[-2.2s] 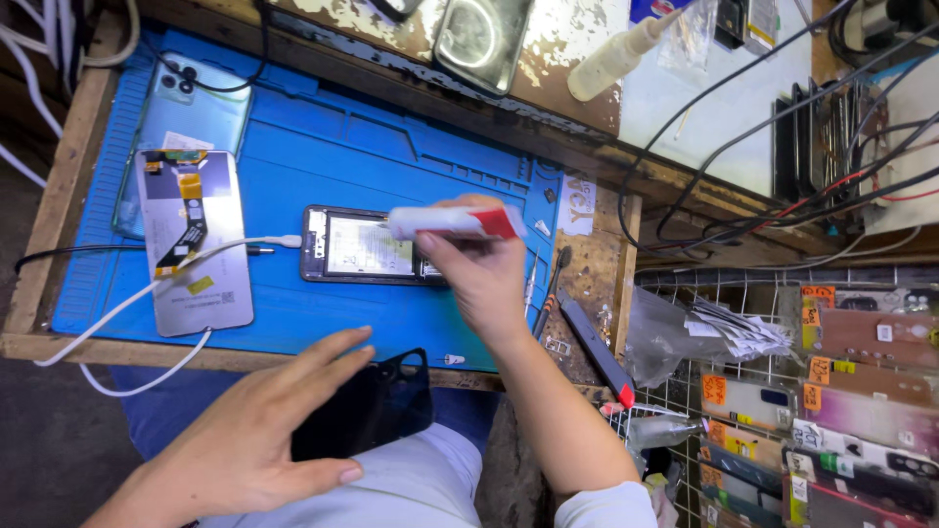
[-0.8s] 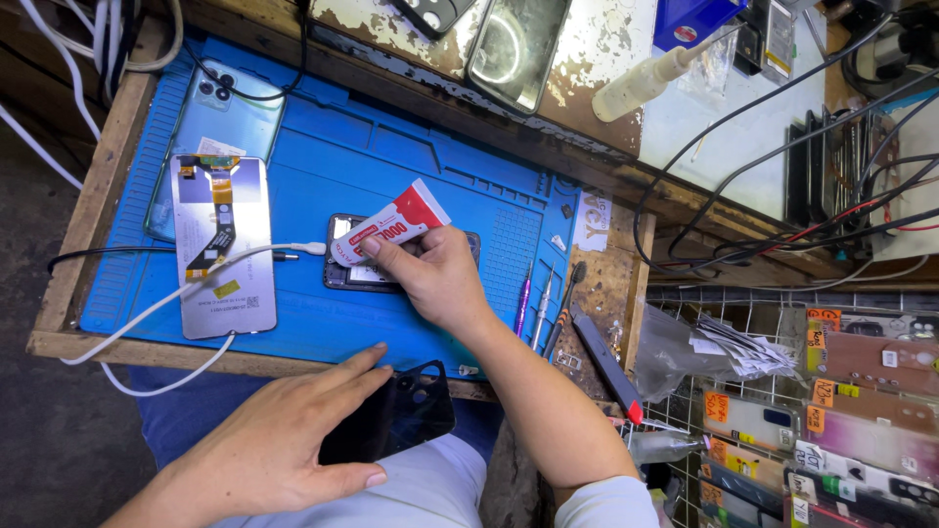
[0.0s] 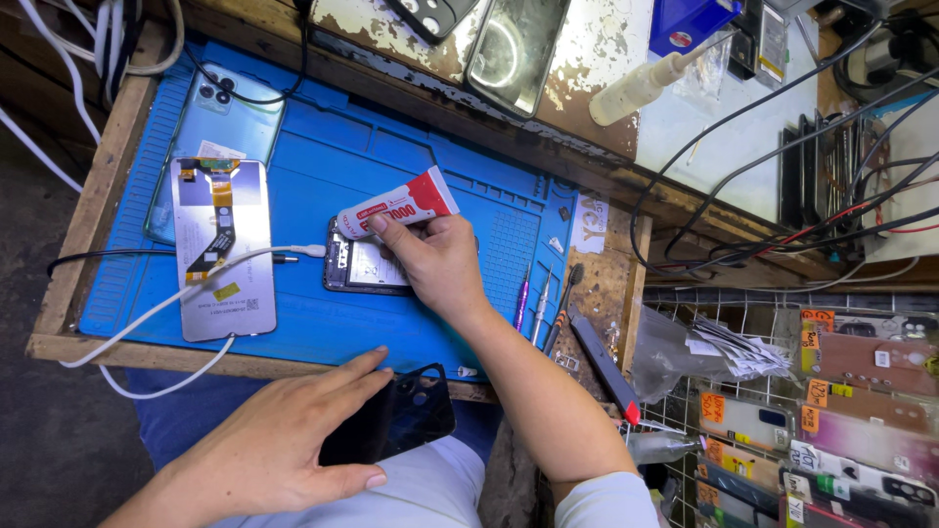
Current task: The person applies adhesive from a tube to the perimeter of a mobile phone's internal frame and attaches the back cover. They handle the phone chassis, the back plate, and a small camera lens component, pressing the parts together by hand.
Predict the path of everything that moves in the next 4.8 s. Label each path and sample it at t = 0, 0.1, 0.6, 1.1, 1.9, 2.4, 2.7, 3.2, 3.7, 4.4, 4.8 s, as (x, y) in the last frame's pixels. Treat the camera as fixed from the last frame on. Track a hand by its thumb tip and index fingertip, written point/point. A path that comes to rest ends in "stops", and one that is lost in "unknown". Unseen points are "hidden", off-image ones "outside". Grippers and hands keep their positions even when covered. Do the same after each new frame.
red and white adhesive tube: (398, 205) (398, 203) (408, 200) (434, 203) (491, 214) (525, 225) (532, 230) (538, 241) (538, 252) (536, 282) (537, 295)
right hand: (376, 221)/(372, 219) (376, 218)/(373, 215) (385, 210)/(382, 209) (413, 214)/(410, 210) (472, 221)/(466, 219) (506, 228)/(502, 227) (517, 231)/(514, 228) (523, 240)/(523, 235) (521, 252)/(520, 246) (520, 285)/(519, 277) (521, 299)/(518, 292)

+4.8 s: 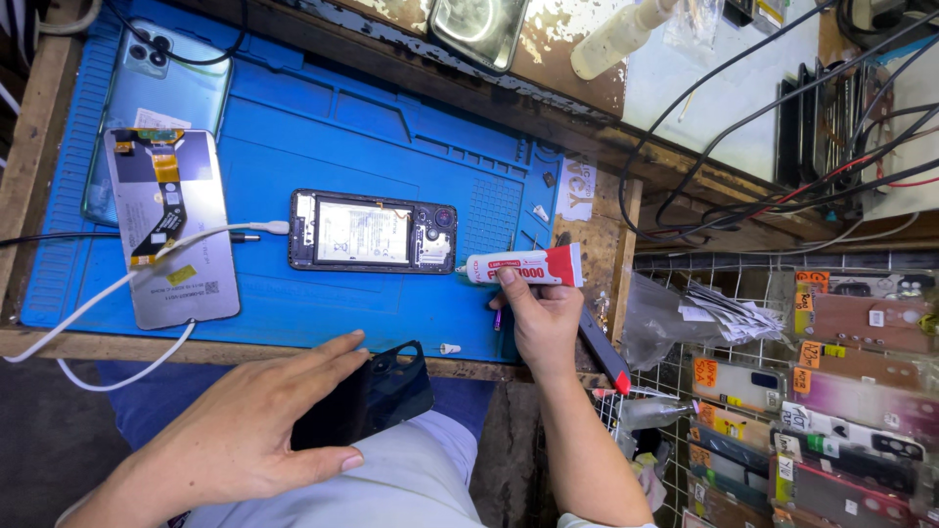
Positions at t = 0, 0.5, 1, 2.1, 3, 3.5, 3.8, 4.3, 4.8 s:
red and white adhesive tube: (524, 267) (508, 267) (473, 258) (409, 242) (417, 198) (408, 184) (408, 191) (406, 218) (406, 243)
glossy dark blue phone back cover: (361, 399) (368, 399) (372, 398) (388, 400) stops
left hand: (352, 460)/(360, 353) (357, 462)/(362, 354) (358, 461)/(363, 356) (371, 459)/(376, 357) stops
right hand: (508, 271)/(505, 265) (490, 272)/(488, 267) (455, 267)/(454, 258) (389, 258)/(388, 247) (394, 211)/(394, 209) (385, 192)/(384, 194) (385, 201)/(383, 200) (384, 228)/(382, 224) (381, 257)/(385, 250)

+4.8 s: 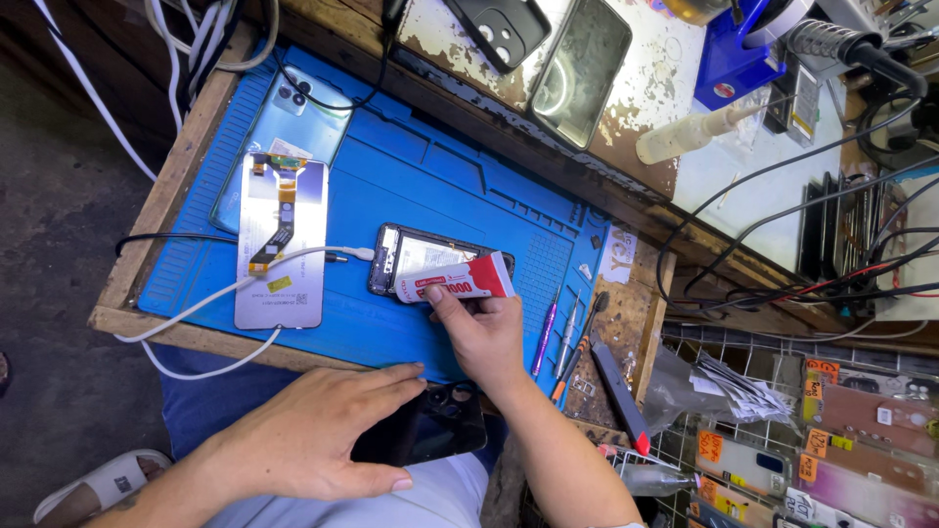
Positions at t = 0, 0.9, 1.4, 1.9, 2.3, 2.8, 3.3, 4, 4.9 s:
red and white adhesive tube: (455, 280) (541, 260) (538, 257) (537, 264) (536, 271) (532, 278) (533, 284) (530, 303) (588, 321)
glossy dark blue phone back cover: (418, 427) (397, 424) (398, 425) (399, 424) (398, 424) (399, 425) (401, 425) (400, 426) (391, 317)
left hand: (397, 481)/(412, 384) (375, 482)/(397, 379) (375, 485)/(396, 382) (378, 482)/(397, 381) (377, 480)/(397, 379) (378, 478)/(395, 378) (381, 479)/(399, 377) (378, 479)/(396, 378) (374, 373)/(384, 271)
right hand: (431, 289)/(433, 283) (521, 261)/(518, 254) (519, 260)/(515, 254) (518, 264)/(514, 258) (518, 271)/(514, 263) (513, 280)/(510, 271) (514, 286)/(513, 277) (509, 307)/(507, 299) (601, 317)/(595, 289)

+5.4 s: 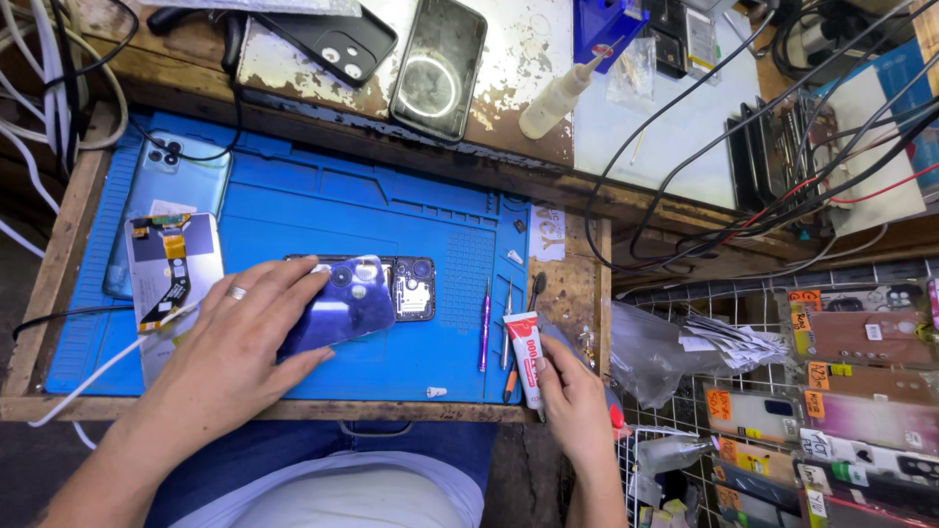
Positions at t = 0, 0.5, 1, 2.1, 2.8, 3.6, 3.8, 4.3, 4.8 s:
glossy dark blue phone back cover: (326, 305) (326, 317) (340, 301) (364, 290) (359, 290) (354, 290) (347, 290) (346, 290) (364, 288)
black phone with exposed battery: (389, 285) (389, 285) (389, 285) (389, 285) (359, 291) (354, 292) (347, 291) (346, 291) (364, 289)
left hand: (323, 356)/(319, 273) (325, 371)/(315, 284) (335, 345)/(343, 263) (370, 339)/(391, 263) (295, 326)/(290, 262) (322, 330)/(321, 277) (327, 326)/(325, 279) (310, 327)/(311, 279) (310, 329)/(307, 264)
right hand: (541, 362)/(539, 338) (547, 354)/(560, 332) (458, 368)/(463, 341) (420, 325)/(432, 290) (424, 313)/(440, 274) (398, 319)/(410, 263) (378, 321)/(383, 261) (368, 319)/(366, 258) (342, 323)/(312, 269)

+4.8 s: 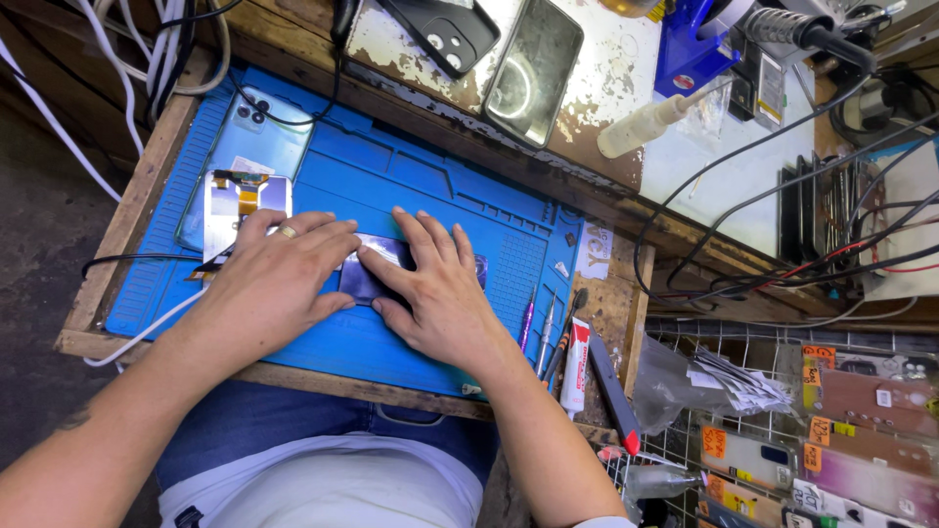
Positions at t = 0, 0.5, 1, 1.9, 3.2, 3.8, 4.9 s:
glossy dark blue phone back cover: (406, 274) (406, 274) (406, 274) (419, 277) (447, 259) hidden (398, 293)
black phone with exposed battery: (406, 276) (406, 275) (407, 275) (421, 279) (450, 253) (440, 292) (466, 315)
white charging cable: (167, 317) (167, 317) (167, 317) (167, 317) (215, 371) (149, 308) (195, 382)
left hand: (347, 306)/(355, 241) (345, 306)/(354, 237) (344, 307)/(355, 239) (391, 317)/(397, 262) (397, 264)/(396, 244) (402, 318)/(435, 242) (443, 361)/(429, 280)
right hand: (378, 305)/(360, 248) (386, 313)/(346, 275) (376, 312)/(371, 251) (466, 310)/(477, 280) (482, 260)/(485, 244) (502, 272)/(501, 258) (466, 341)/(466, 327)

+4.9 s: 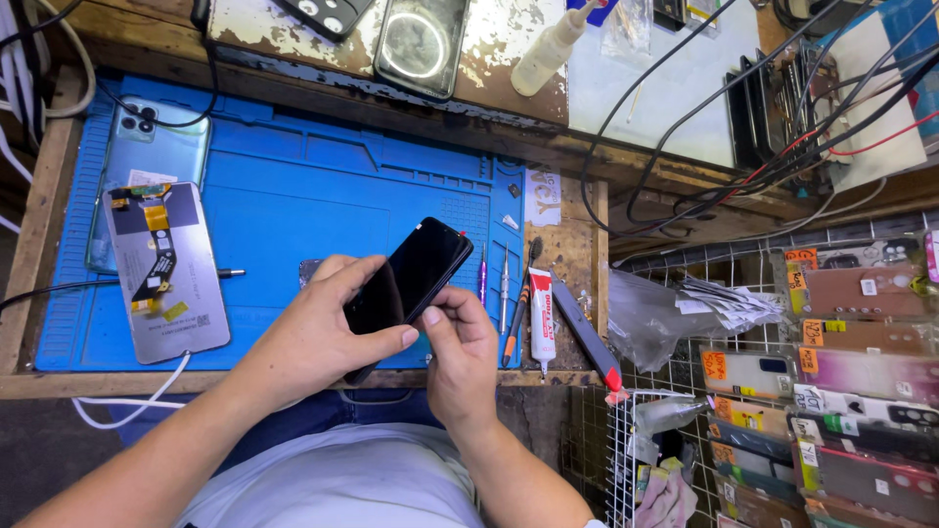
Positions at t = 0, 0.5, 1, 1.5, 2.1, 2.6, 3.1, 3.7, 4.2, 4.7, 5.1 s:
glossy dark blue phone back cover: (323, 274) (323, 274) (323, 274) (323, 274) (323, 274) (323, 274) (385, 284) (422, 278) (524, 259) (524, 255) (512, 267)
black phone with exposed battery: (403, 285) (396, 285) (385, 284) (385, 289) (355, 252) (348, 232) (335, 224) (322, 234) (337, 263) (352, 275) (356, 262)
white charging cable: (147, 403) (166, 411) (182, 419) (182, 422) (133, 436) (87, 416) (81, 409) (227, 396) (191, 370) (199, 377) (189, 378)
left hand: (409, 336)/(383, 260) (417, 341)/(368, 254) (349, 310)/(352, 256) (340, 309)/(358, 268) (361, 319)/(316, 234) (350, 283)/(315, 202) (352, 271)/(314, 195) (288, 238)/(336, 227) (308, 227)/(362, 247) (349, 247)/(349, 272) (337, 268)/(330, 223)
right hand: (432, 313)/(430, 299) (430, 302)/(426, 292) (425, 307)/(420, 280) (425, 311)/(424, 286) (412, 318)/(413, 283) (510, 332)/(517, 311) (441, 331)/(453, 261) (474, 320)/(476, 237) (565, 328)/(605, 251) (561, 328)/(597, 253) (559, 333)/(582, 259)

